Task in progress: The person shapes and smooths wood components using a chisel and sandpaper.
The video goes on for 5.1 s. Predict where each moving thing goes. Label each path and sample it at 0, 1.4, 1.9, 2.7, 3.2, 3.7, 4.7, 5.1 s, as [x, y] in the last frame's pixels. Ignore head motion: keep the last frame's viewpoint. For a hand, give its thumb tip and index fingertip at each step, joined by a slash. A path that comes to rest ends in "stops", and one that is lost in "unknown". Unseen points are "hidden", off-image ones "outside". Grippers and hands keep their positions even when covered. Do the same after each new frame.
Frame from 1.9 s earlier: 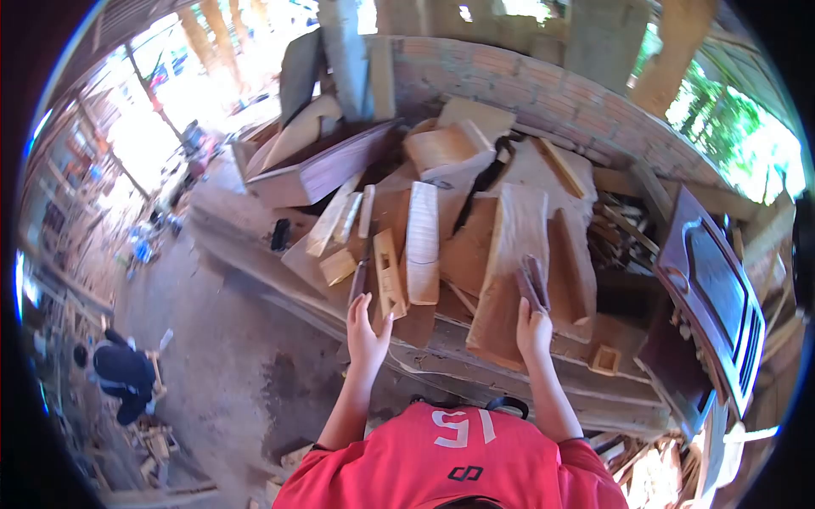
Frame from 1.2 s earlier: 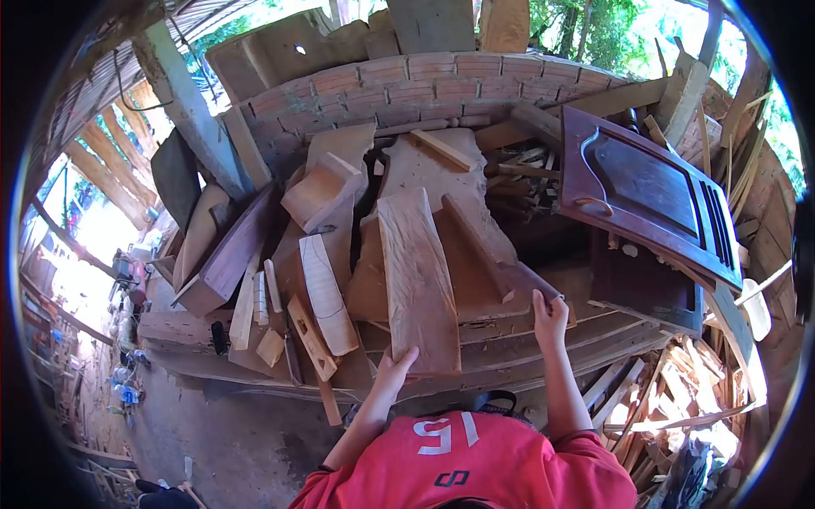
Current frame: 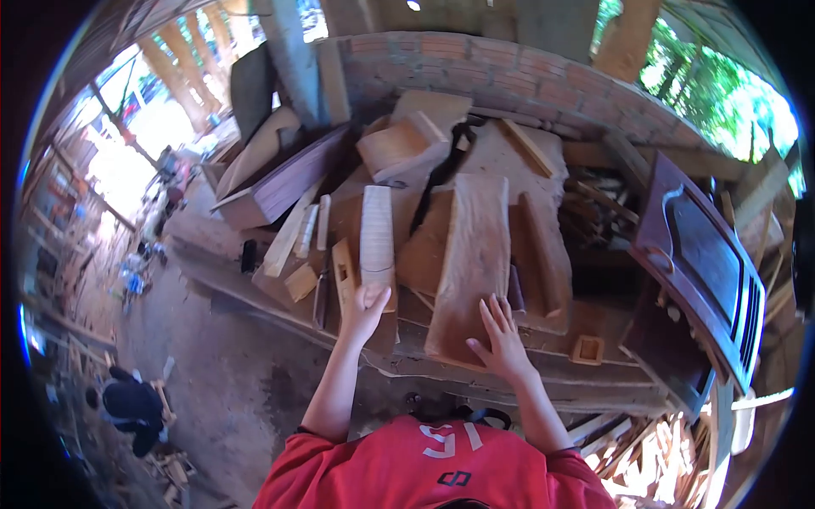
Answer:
wooden sanding block: [373, 295] [339, 289] [378, 318] [482, 352] [491, 294] [491, 181] [481, 206] [477, 263]
left hand: [390, 291]/[382, 283] [344, 318]/[327, 293] [377, 364]/[347, 325] [498, 406]/[461, 364] [501, 327]/[471, 294] [504, 188]/[481, 166] [488, 222]/[467, 206] [490, 302]/[454, 258]
right hand: [475, 340]/[487, 306] [472, 334]/[476, 306] [473, 321]/[482, 300] [472, 313]/[492, 297] [482, 255]/[500, 250] [482, 152]/[492, 149] [473, 169]/[483, 169] [460, 228]/[478, 220]

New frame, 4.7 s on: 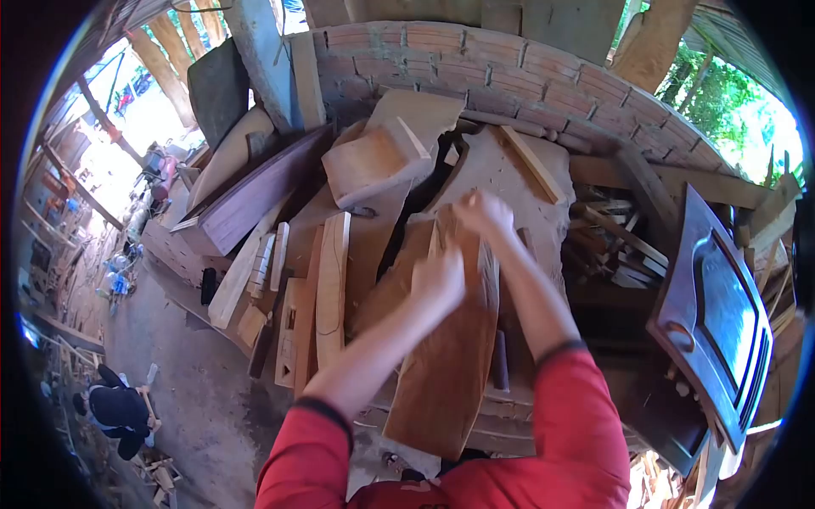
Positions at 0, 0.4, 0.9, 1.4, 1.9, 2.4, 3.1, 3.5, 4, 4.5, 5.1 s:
wooden sanding block: [466, 252] [450, 347] [429, 357] [441, 269] [414, 411] [477, 196] [450, 436] [480, 207] [464, 434] [484, 251] [456, 436]
left hand: [473, 275]/[447, 252] [462, 401]/[418, 345] [445, 412]/[406, 362] [452, 323]/[417, 266] [427, 464]/[391, 416] [486, 225]/[460, 196] [459, 485]/[425, 443] [486, 242]/[465, 202] [473, 484]/[443, 444] [493, 286]/[469, 242] [462, 488]/[432, 452]
right hand: [458, 202]/[471, 200] [431, 298]/[459, 279] [412, 315]/[436, 297] [430, 219]/[453, 209] [402, 366]/[432, 345] [468, 163]/[483, 166] [435, 396]/[466, 369] [481, 173]/[497, 172] [450, 397]/[477, 370] [477, 211]/[494, 203] [443, 394]/[469, 370]

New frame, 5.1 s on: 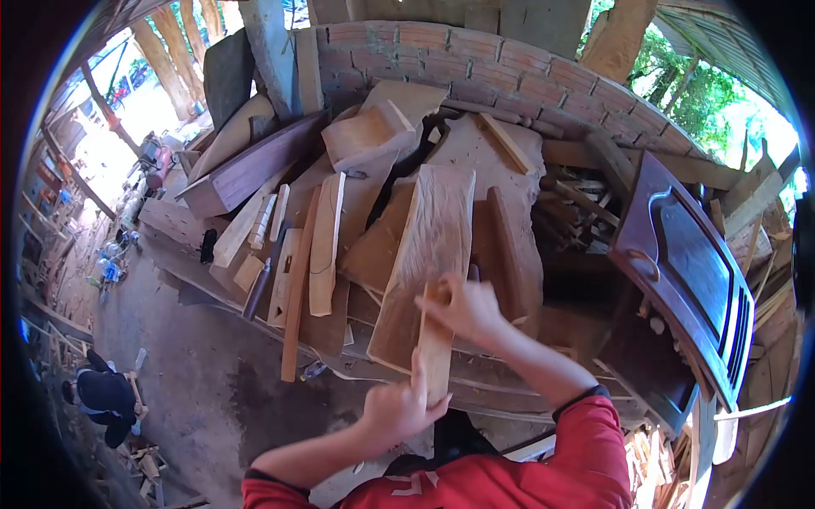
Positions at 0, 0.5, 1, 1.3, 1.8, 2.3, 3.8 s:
wooden sanding block: [436, 344] [445, 183] [430, 300] [414, 354] [446, 155] [405, 348] [414, 280]
left hand: [444, 403]/[413, 355] [449, 206]/[432, 175] [442, 354]/[409, 301] [423, 415]/[392, 366] [451, 173]/[435, 174] [421, 401]/[397, 349] [427, 332]/[415, 283]
right hand: [422, 303]/[445, 285] [439, 153]/[453, 155] [416, 259]/[439, 245] [401, 315]/[429, 297] [441, 125]/[458, 127] [390, 305]/[419, 289] [403, 240]/[428, 231]

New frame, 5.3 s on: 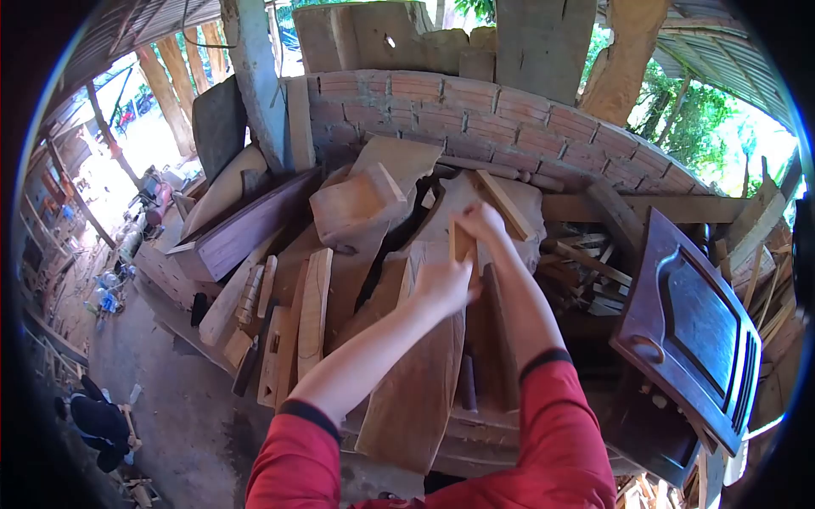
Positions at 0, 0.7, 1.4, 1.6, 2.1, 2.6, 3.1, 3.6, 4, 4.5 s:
wooden sanding block: [465, 252] [440, 392] [419, 422] [407, 458] [453, 234] [390, 434] [421, 261] [386, 407] [394, 363] [422, 289]
left hand: [481, 289]/[470, 254] [451, 448]/[446, 406] [421, 478]/[423, 441] [407, 506]/[408, 476] [455, 264]/[443, 249] [404, 485]/[399, 455] [424, 296]/[413, 278] [403, 466]/[395, 429] [407, 421]/[400, 383] [428, 321]/[419, 298]
right hand: [448, 219]/[466, 219] [427, 350]/[454, 337] [409, 381]/[439, 369] [399, 416]/[431, 403] [437, 209]/[449, 205] [375, 404]/[405, 376] [423, 227]/[437, 228] [372, 367]/[395, 355] [380, 327]/[398, 315] [409, 250]/[428, 244]

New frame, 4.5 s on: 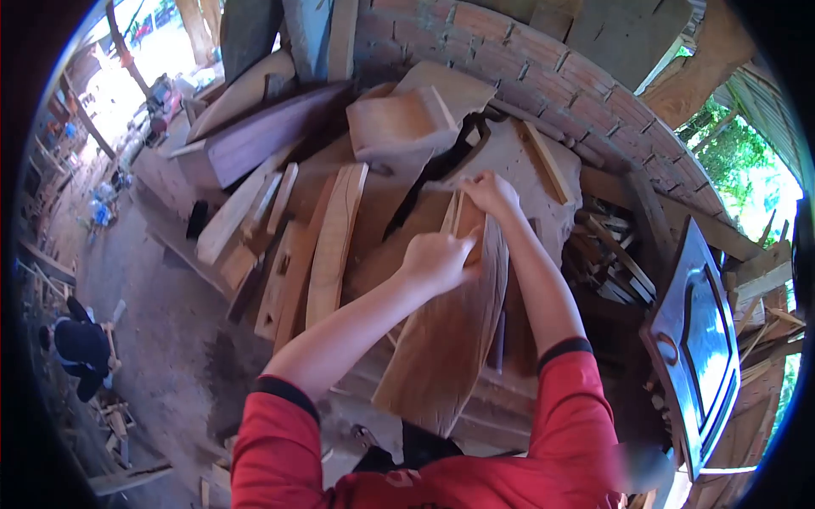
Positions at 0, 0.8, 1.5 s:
wooden sanding block: [470, 229] [446, 248] [432, 409]
left hand: [479, 267]/[472, 239] [449, 294]/[453, 253] [433, 470]/[443, 444]
right hand: [461, 184]/[477, 182] [446, 201]/[465, 196] [422, 367]/[454, 345]

